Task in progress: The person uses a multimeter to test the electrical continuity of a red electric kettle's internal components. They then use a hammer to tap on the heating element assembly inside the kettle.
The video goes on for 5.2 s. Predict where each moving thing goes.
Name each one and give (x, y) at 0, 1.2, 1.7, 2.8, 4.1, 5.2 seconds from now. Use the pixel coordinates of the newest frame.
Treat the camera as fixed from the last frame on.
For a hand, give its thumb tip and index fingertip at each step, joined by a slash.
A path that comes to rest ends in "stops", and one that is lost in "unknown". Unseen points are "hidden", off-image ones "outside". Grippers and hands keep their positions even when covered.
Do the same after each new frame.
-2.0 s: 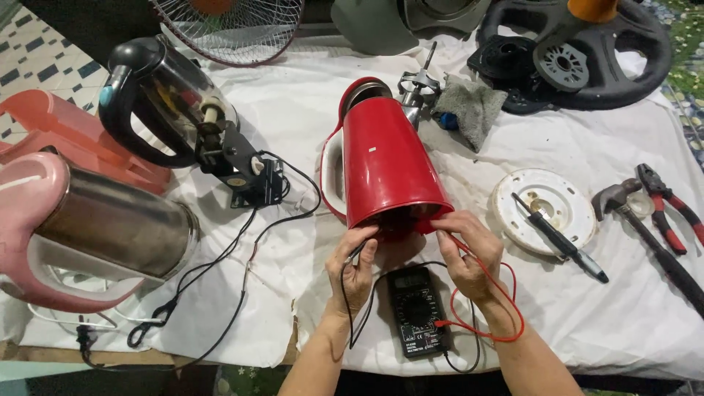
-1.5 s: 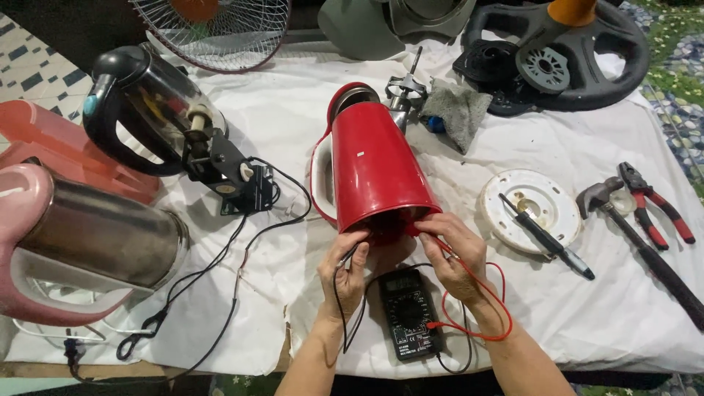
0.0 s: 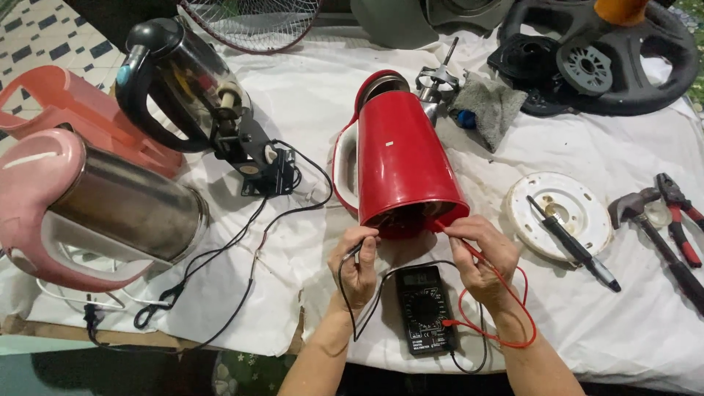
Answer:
black multimeter probe: (354, 250) (355, 247) (357, 247) (395, 251) stops
red multimeter probe: (456, 239) (429, 246) (434, 252) (456, 246) (440, 247) (446, 248)
left hand: (367, 235)/(379, 232) (365, 233)/(377, 229) (369, 233)/(381, 235) (407, 261)/(413, 249) (401, 258)/(402, 253) (397, 262)/(406, 248)
right hand: (451, 233)/(442, 232) (422, 240)/(419, 242) (426, 243)/(422, 248) (448, 237)/(444, 241) (432, 242)/(427, 250) (432, 241)/(431, 238)

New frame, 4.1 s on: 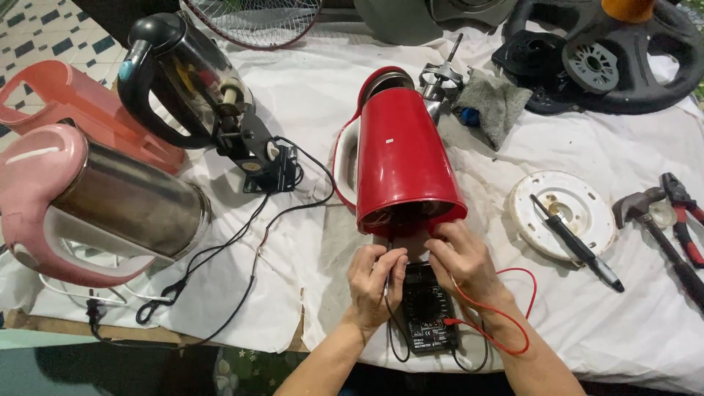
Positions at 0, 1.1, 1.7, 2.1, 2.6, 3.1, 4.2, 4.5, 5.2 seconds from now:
black multimeter probe: (389, 251) (394, 249) (395, 247) (374, 249) (380, 254) (381, 256) (383, 261) (381, 263) (361, 257)
red multimeter probe: (442, 245) (449, 246) (448, 243) (448, 242) (462, 239) (454, 244) (451, 245) (463, 246) (472, 242)
left hand: (404, 256)/(404, 251) (399, 260)/(408, 246) (400, 258)/(408, 243) (379, 252)/(390, 243) (387, 256)/(396, 247) (384, 254)/(396, 249) (392, 247)/(392, 251) (389, 253)/(398, 254) (370, 241)/(375, 233)
right hand: (434, 241)/(430, 248) (435, 239)/(433, 236) (439, 240)/(434, 233) (438, 239)/(434, 233) (449, 226)/(446, 222) (441, 235)/(438, 233) (437, 235)/(432, 235) (452, 235)/(446, 235) (459, 226)/(453, 224)

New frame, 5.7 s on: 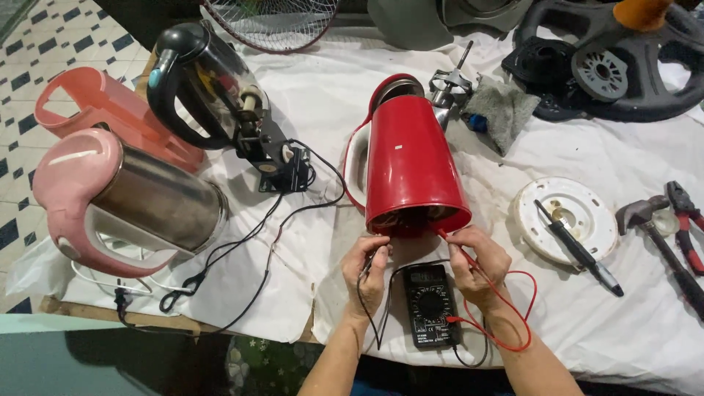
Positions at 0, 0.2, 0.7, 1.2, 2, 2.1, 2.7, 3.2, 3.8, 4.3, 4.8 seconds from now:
black multimeter probe: (370, 261) (368, 264) (375, 261) stops
red multimeter probe: (458, 247) (455, 250) (454, 255) (448, 252) (444, 252) (442, 252) (452, 252) (453, 253) (453, 254) (449, 253) (456, 250)
left hand: (382, 244)/(390, 240) (383, 248)/(391, 245) (386, 247)/(394, 244) (387, 246)/(394, 242) (386, 244)/(394, 240) (388, 244)/(394, 241) (386, 246)/(394, 241) (394, 248)/(398, 243) (392, 246)/(397, 239) (398, 246)/(401, 241) (391, 249)/(395, 245)
right hand: (452, 241)/(447, 242) (449, 245)/(444, 247) (441, 243)/(436, 244) (435, 243)/(430, 240) (431, 244)/(427, 240) (431, 243)/(425, 240) (443, 243)/(439, 243) (442, 241)/(437, 239) (441, 242)/(438, 243) (435, 242)/(432, 242) (444, 238)/(440, 236)

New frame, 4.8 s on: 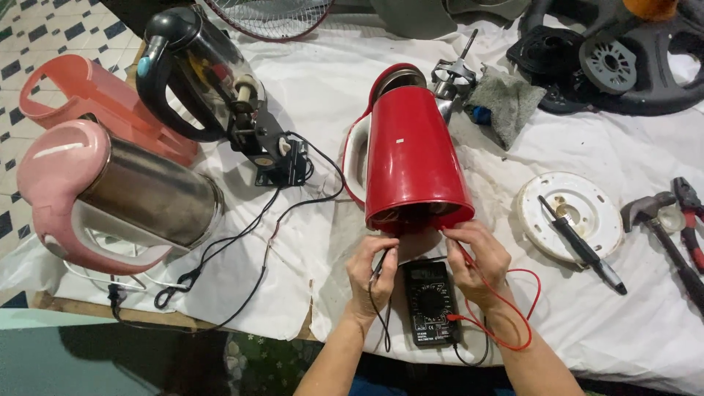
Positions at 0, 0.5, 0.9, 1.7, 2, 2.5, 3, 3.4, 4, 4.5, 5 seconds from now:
black multimeter probe: (381, 261) (374, 264) (374, 264) (366, 260) (369, 261) (370, 260) (364, 258) (362, 262) (365, 259) (364, 266) (370, 260)
left hand: (392, 247)/(397, 243) (385, 247)/(393, 244) (386, 247)/(393, 244) (377, 242)/(382, 238) (374, 247)/(381, 243) (374, 245)/(380, 241) (366, 242)/(372, 237) (368, 248)/(374, 248) (369, 244)/(376, 242) (370, 246)/(375, 246) (376, 244)/(380, 245)

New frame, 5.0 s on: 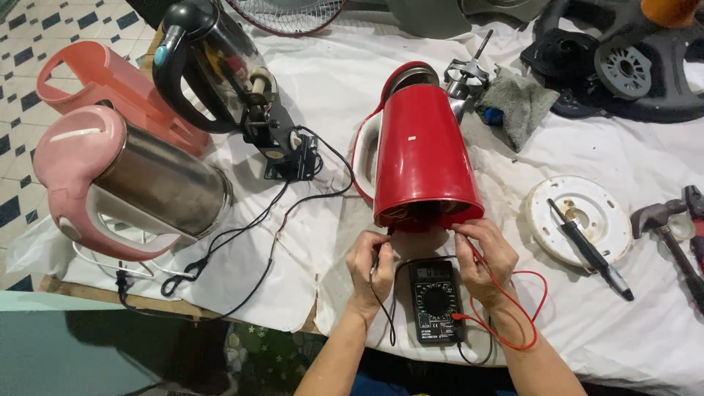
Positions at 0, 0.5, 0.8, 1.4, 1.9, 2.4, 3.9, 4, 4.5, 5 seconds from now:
red electric kettle: (420, 151) (420, 151) (420, 151) (420, 151) (434, 146) (431, 149) stops
black multimeter probe: (377, 256) (387, 257) (387, 259) (375, 253) (394, 239) (399, 237) (407, 241) stops
red multimeter probe: (470, 244) (472, 245) (477, 245) (480, 248) (479, 249) (498, 241) (479, 236) stops
left hand: (384, 241)/(387, 242) (399, 241)/(402, 239) (401, 244)/(404, 242) (385, 233)/(392, 230) (414, 214)/(419, 214) (413, 219)/(418, 216) (421, 225)/(428, 225) stops
right hand: (458, 232)/(454, 230) (460, 232)/(456, 230) (465, 230)/(459, 231) (469, 232)/(461, 235) (469, 229)/(464, 230) (491, 223)/(482, 223) (468, 222)/(466, 218) (468, 224)/(467, 220) (464, 225)/(462, 221) (464, 226)/(462, 223)

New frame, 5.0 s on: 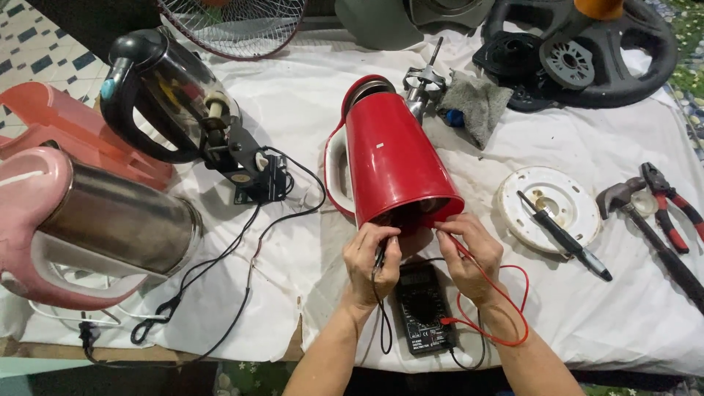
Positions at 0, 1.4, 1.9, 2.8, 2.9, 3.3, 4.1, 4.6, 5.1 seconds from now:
red electric kettle: (392, 156) (392, 156) (392, 156) (392, 156) (394, 158) (410, 159) (424, 175) (427, 144) (423, 144)
black multimeter probe: (381, 253) (372, 267) (365, 267) (351, 265) (346, 258) (344, 250) (354, 270) (359, 226) (367, 242)
red multimeter probe: (455, 241) (444, 247) (448, 249) (477, 244) (480, 232) (489, 233) (499, 261) (497, 225) (485, 224)
left hand: (394, 234)/(400, 233) (386, 247)/(391, 244) (376, 249)/(380, 246) (359, 241)/(355, 225) (358, 232)/(342, 205) (368, 229)/(365, 190) (378, 246)/(376, 211) (383, 204)/(384, 173) (385, 220)/(386, 226)
right hand: (438, 230)/(436, 228) (427, 238)/(426, 236) (432, 239)/(429, 236) (463, 221)/(465, 210) (464, 211)/(476, 185) (471, 212)/(468, 182) (486, 241)/(486, 214) (482, 203)/(482, 178) (465, 221)/(471, 209)

